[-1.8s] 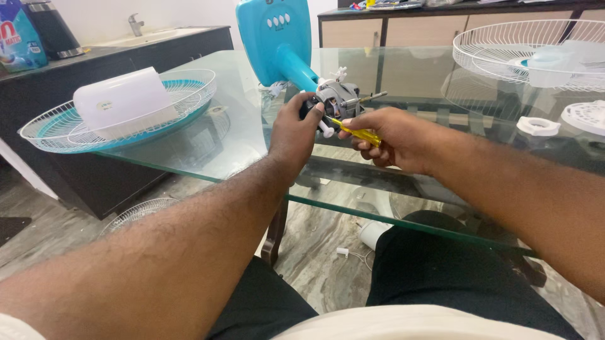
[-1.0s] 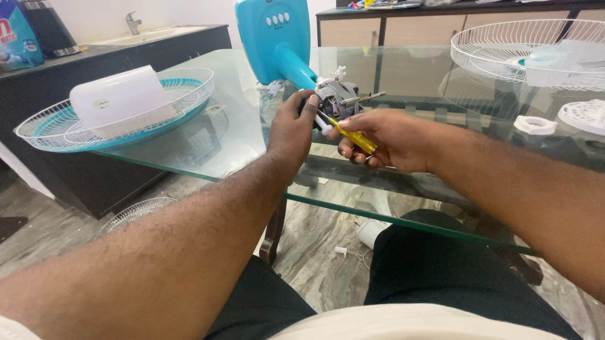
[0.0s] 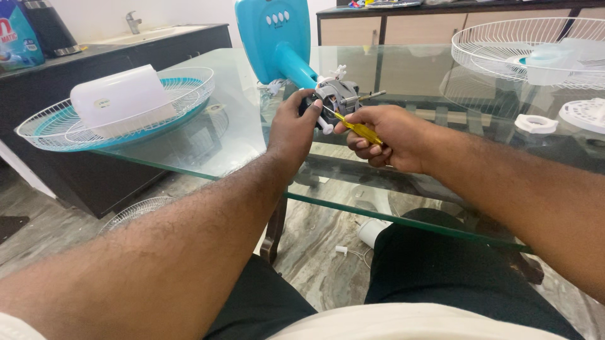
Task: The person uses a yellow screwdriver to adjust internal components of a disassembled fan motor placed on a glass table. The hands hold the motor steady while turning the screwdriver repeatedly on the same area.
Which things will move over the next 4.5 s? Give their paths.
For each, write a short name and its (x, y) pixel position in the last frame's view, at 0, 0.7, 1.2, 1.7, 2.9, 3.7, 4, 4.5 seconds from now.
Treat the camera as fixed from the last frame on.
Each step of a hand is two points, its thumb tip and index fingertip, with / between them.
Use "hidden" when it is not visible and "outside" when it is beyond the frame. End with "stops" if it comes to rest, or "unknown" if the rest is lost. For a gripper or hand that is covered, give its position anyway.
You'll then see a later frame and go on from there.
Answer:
yellow screwdriver: (354, 127) (345, 116) (351, 123) (355, 122) (349, 131) (349, 121) stops
right hand: (353, 114)/(340, 131) (346, 118)/(346, 117) (356, 111)/(351, 133) (362, 114)/(354, 133) (344, 118)/(342, 138) (343, 121)/(352, 132) stops

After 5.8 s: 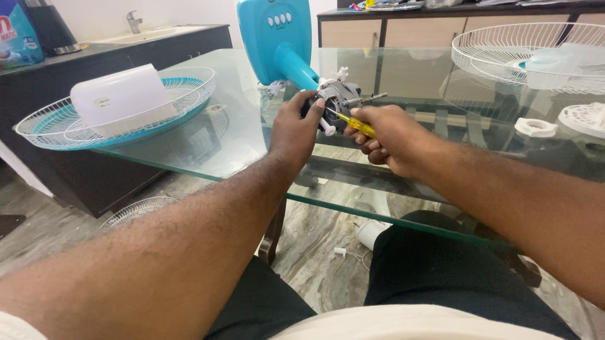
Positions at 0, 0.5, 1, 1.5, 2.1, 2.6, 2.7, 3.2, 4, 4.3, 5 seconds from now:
yellow screwdriver: (354, 123) (347, 114) (354, 120) (345, 113) (353, 113) (353, 116) (352, 116) (354, 123) (346, 118) (352, 124) (353, 122)
right hand: (357, 109)/(351, 131) (348, 112)/(352, 114) (357, 107)/(354, 136) (350, 115)/(358, 121) (346, 117)/(352, 108) (356, 108)/(351, 115) (356, 107)/(351, 114) (355, 111)/(346, 128) (350, 116)/(347, 124) (356, 113)/(344, 125) (357, 115)/(350, 126)

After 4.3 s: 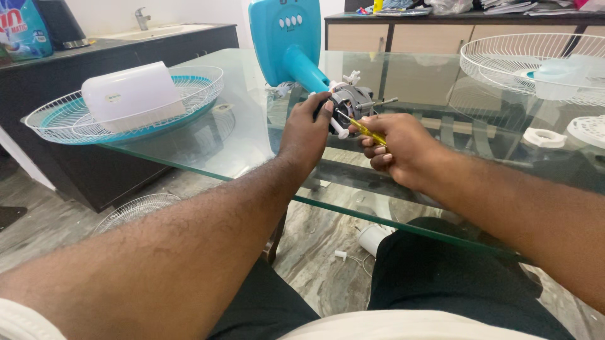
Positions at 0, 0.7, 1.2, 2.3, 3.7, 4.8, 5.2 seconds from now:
yellow screwdriver: (362, 128) (363, 127) (358, 121) (364, 120) (362, 129) (365, 120) (357, 117)
right hand: (366, 118)/(353, 130) (367, 119)/(359, 131) (357, 122)/(358, 119) (373, 106)/(360, 114) (365, 118)/(359, 138) (376, 101)/(363, 120) (360, 117)/(365, 122)

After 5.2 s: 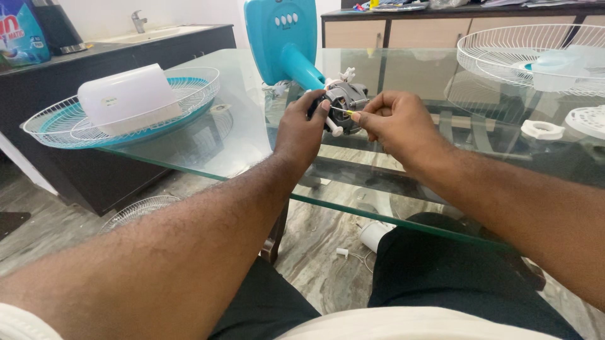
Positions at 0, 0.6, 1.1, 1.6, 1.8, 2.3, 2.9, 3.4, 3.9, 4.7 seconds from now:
yellow screwdriver: (353, 114) (359, 112) (358, 113) (362, 115) (365, 109) (364, 110) (355, 112) (357, 114) (366, 113) (356, 113)
right hand: (355, 114)/(361, 118) (362, 99)/(359, 124) (360, 97)/(359, 123) (352, 123)/(361, 111) (354, 111)/(364, 105) (353, 117)/(358, 104) (356, 108)/(358, 120) (357, 100)/(363, 126) (345, 113)/(357, 110) (355, 110)/(364, 125)

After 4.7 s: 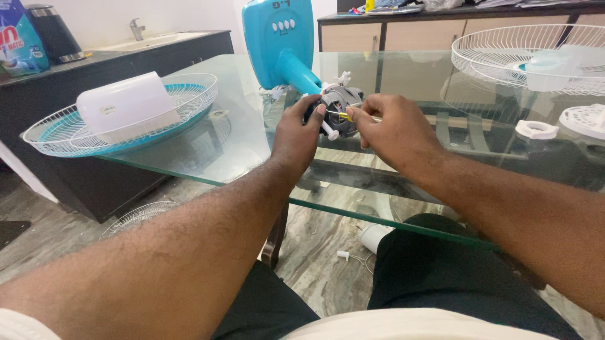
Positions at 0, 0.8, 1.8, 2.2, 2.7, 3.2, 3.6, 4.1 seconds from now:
right hand: (349, 113)/(359, 128) (358, 105)/(360, 130) (363, 112)/(356, 137) (364, 110)/(355, 143) (354, 125)/(357, 138) (364, 123)/(357, 113) (373, 104)/(364, 138) (366, 103)/(366, 128)

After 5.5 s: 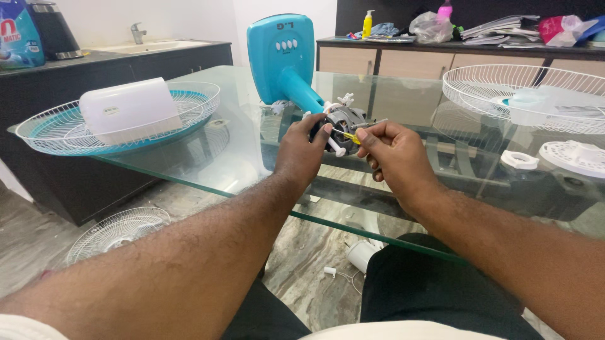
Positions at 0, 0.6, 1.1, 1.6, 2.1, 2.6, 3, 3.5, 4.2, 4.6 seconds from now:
right hand: (360, 133)/(359, 141) (367, 134)/(359, 138) (368, 134)/(358, 138) (376, 135)/(366, 162) (360, 142)/(368, 139) (362, 142)/(366, 151) (369, 129)/(364, 160) (361, 140)/(370, 146) (374, 126)/(363, 153) (356, 142)/(366, 135)

